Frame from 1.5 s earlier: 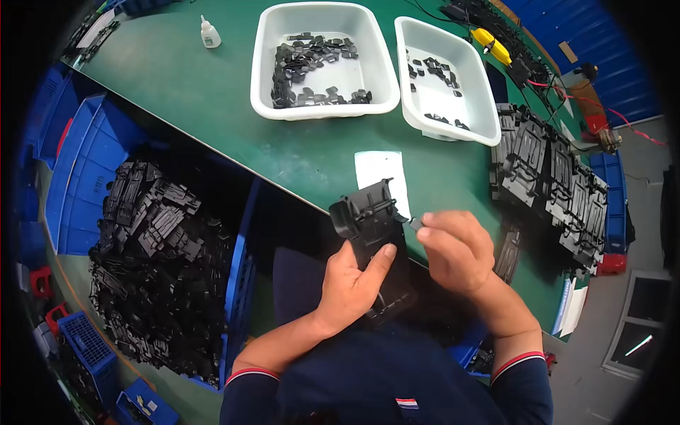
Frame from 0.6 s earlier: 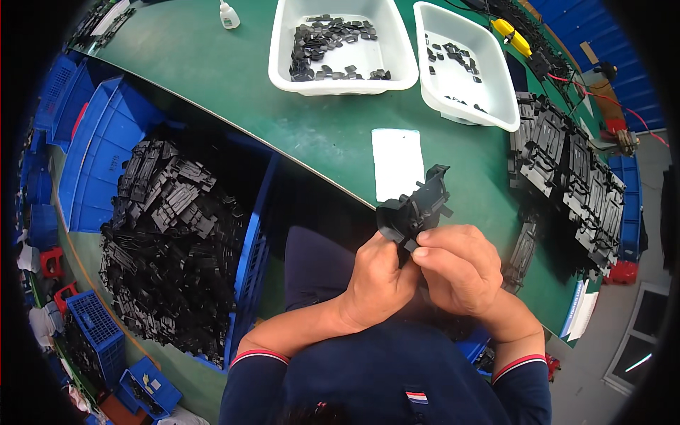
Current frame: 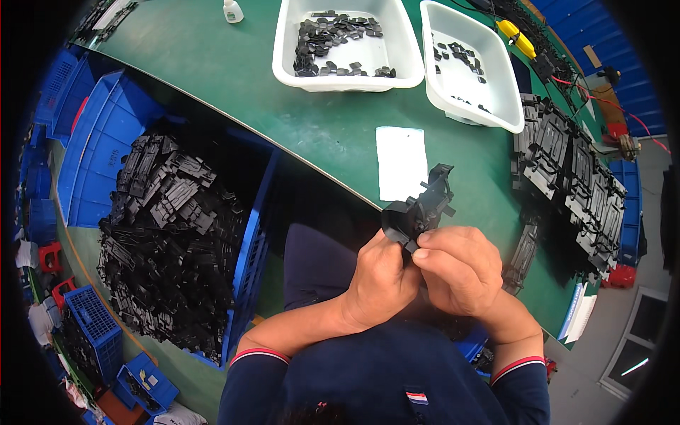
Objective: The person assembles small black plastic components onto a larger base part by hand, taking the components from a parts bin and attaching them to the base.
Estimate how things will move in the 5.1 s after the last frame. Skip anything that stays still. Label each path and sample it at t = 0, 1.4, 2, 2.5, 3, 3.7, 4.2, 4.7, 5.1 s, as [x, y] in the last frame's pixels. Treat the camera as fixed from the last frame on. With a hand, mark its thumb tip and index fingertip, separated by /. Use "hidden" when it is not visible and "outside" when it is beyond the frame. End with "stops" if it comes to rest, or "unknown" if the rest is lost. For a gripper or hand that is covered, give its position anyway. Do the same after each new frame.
black plastic toy car chassis: [416, 226] [524, 264] [537, 275] stops
black plastic toy car chassis: hidden hidden hidden hidden hidden hidden hidden [114, 243] [171, 201]
small black plastic clip: hidden hidden hidden hidden hidden hidden [477, 274] [434, 266] [434, 234]
left hand: [412, 256]/[419, 236] [520, 300]/[523, 257] [462, 285]/[475, 252] [407, 252]/[413, 219] [300, 179]/[297, 153] [308, 31]/[298, 30] [150, 245]/[128, 254] [131, 241]/[117, 263] [190, 195]/[173, 192]
right hand: [422, 258]/[421, 247] [504, 293]/[549, 263] [529, 278]/[549, 271] [491, 107]/[489, 101] [439, 76]/[437, 74] [545, 195]/[546, 195] [485, 275]/[484, 264] [436, 270]/[434, 255] [431, 268]/[432, 261]

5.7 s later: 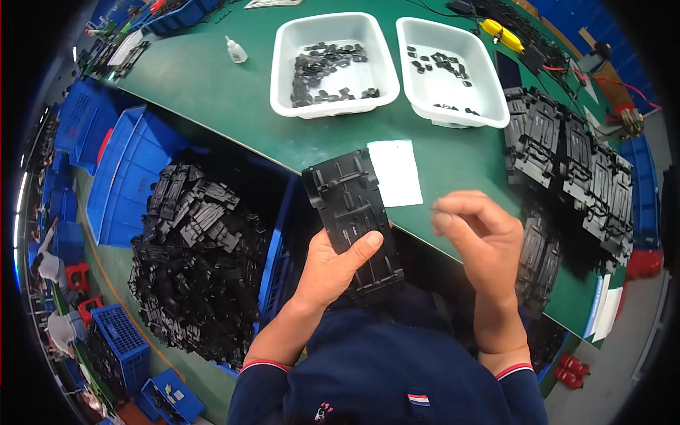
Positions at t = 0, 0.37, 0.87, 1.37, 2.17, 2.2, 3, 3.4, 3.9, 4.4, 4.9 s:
black plastic toy car chassis: [354, 225] [351, 222] [356, 216] [353, 208] [346, 191] [346, 191] [339, 199] [344, 201] [320, 198] [304, 214] [313, 212]
small black plastic clip: [420, 191] [416, 165] [406, 162] [401, 157] [432, 250] [432, 251] [423, 239] [423, 237] hidden hidden hidden
left hand: [376, 233]/[377, 219] [370, 223]/[375, 207] [372, 217]/[377, 201] unknown
right hand: [440, 217]/[438, 202] [421, 171]/[421, 159] [411, 162]/[410, 156] [408, 157]/[406, 150] [437, 255]/[432, 255] [437, 256]/[431, 256] [431, 249]/[422, 240] [432, 250]/[423, 239] [412, 223]/[411, 209] [411, 50]/[409, 44] [435, 76]/[432, 67]

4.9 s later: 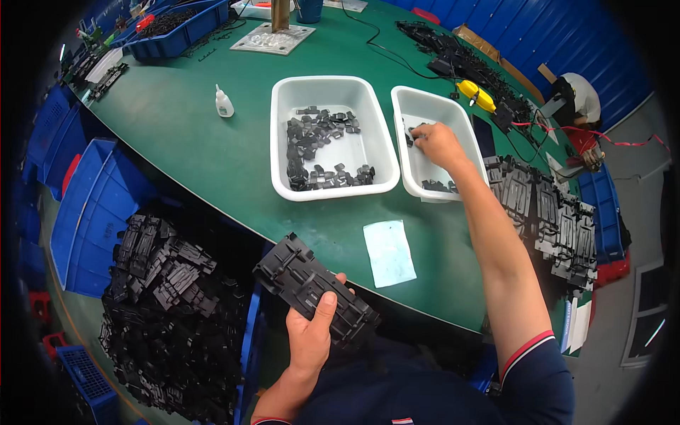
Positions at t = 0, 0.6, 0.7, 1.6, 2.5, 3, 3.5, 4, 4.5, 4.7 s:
black plastic toy car chassis: [317, 291] [349, 296] [353, 295] [361, 291] [353, 270] [357, 269] [353, 266] [349, 265] [334, 291] [326, 292]
small black plastic clip: [413, 139] [436, 189] [430, 221] [392, 228] [415, 328] [407, 325] [404, 325] [396, 322] hidden hidden
left hand: [331, 294]/[333, 278] [364, 297]/[366, 282] [368, 297]/[370, 282] [379, 293]/[380, 277] [373, 267]/[371, 242] [383, 268]/[380, 245] unknown
right hand: [418, 144]/[415, 133] [440, 193]/[436, 183] [436, 220]/[431, 211] [404, 231]/[400, 225] [424, 328]/[421, 335] [416, 325]/[415, 328] [417, 329]/[411, 326] [406, 326]/[403, 322] [350, 159]/[351, 154] [344, 163]/[345, 157]

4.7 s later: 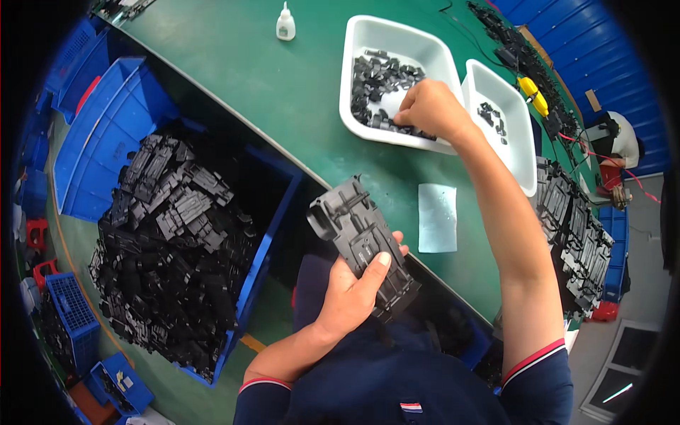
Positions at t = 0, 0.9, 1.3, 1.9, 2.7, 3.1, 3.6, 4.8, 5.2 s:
black plastic toy car chassis: [364, 248] [380, 255] [394, 252] [394, 251] [402, 254] [403, 255] [430, 265] [441, 269] [443, 270]
small black plastic clip: hidden [451, 117] [454, 199] [438, 194] [463, 205] [476, 194] [481, 254] [478, 261] [477, 260]
left hand: [386, 256]/[390, 233] [402, 263]/[405, 243] [413, 257]/[415, 237] [413, 258]/[414, 237] [421, 260]/[420, 239] [422, 260]/[421, 237] [450, 285]/[454, 256] [457, 297]/[463, 277] [457, 298]/[463, 275]
right hand: [404, 117]/[406, 112] [460, 126]/[450, 111] [460, 202]/[456, 195] [447, 196]/[442, 185] [471, 216]/[473, 209] [482, 206]/[484, 200] [481, 263]/[490, 262] [478, 270]/[488, 266] [480, 269]/[490, 265]

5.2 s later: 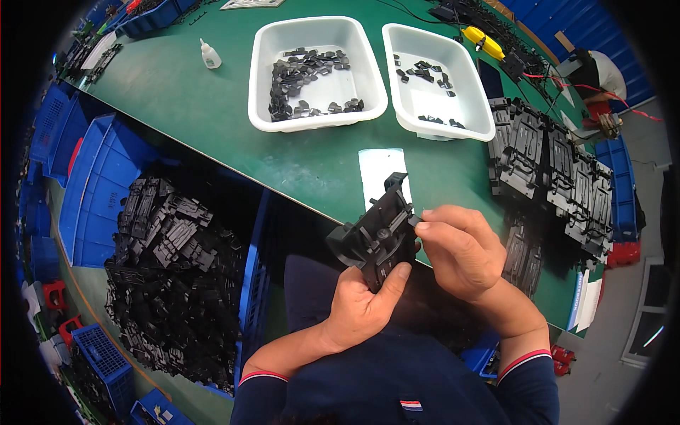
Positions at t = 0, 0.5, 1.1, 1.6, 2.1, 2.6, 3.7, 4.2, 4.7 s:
black plastic toy car chassis: [382, 240] [384, 243] [386, 244] [388, 244] [384, 246] [377, 252] [381, 251] [374, 242] [334, 252]
small black plastic clip: [413, 221] [416, 223] [418, 225] [416, 223] [414, 228] [416, 237] [417, 234] [400, 214] [379, 209]
left hand: [405, 268]/[410, 242] [405, 271]/[411, 245] [407, 272]/[411, 247] [407, 271]/[408, 250] [405, 272]/[407, 253] [406, 278]/[408, 252] [408, 279]/[408, 251] [398, 266]/[399, 244] [333, 242]/[353, 225]
right hand: [426, 230]/[424, 223] [432, 231]/[425, 225] [432, 233]/[425, 228] [432, 231]/[422, 229] [430, 240]/[419, 231] [430, 251]/[421, 239] [431, 248]/[425, 235] [418, 228]/[412, 215] [338, 99]/[338, 84]

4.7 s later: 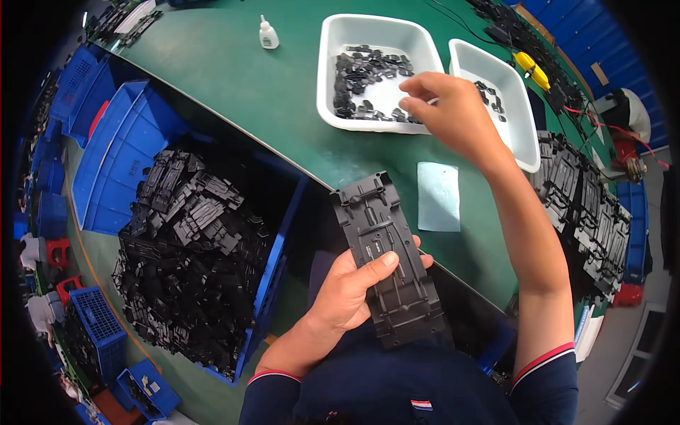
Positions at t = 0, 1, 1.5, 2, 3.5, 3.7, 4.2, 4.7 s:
black plastic toy car chassis: [389, 260] [380, 240] [386, 243] [386, 246] [339, 245] [346, 248] [366, 248] [387, 244]
small black plastic clip: [442, 225] [403, 207] [415, 217] [414, 219] hidden hidden hidden hidden
small black plastic clip: hidden hidden hidden hidden [390, 107] [400, 96] [414, 90] [458, 130]
left hand: [393, 251]/[409, 236] [405, 261]/[412, 240] [413, 267]/[415, 261] [414, 268]/[417, 265] [363, 265]/[366, 238] [370, 267]/[375, 241] [385, 268]/[390, 243] [404, 262]/[410, 241]
right hand: [408, 107]/[408, 92] [419, 214]/[417, 199] [431, 229]/[423, 219] [432, 231]/[423, 219] [402, 111]/[402, 108] [412, 99]/[405, 93] [422, 95]/[413, 86] [463, 136]/[453, 125]

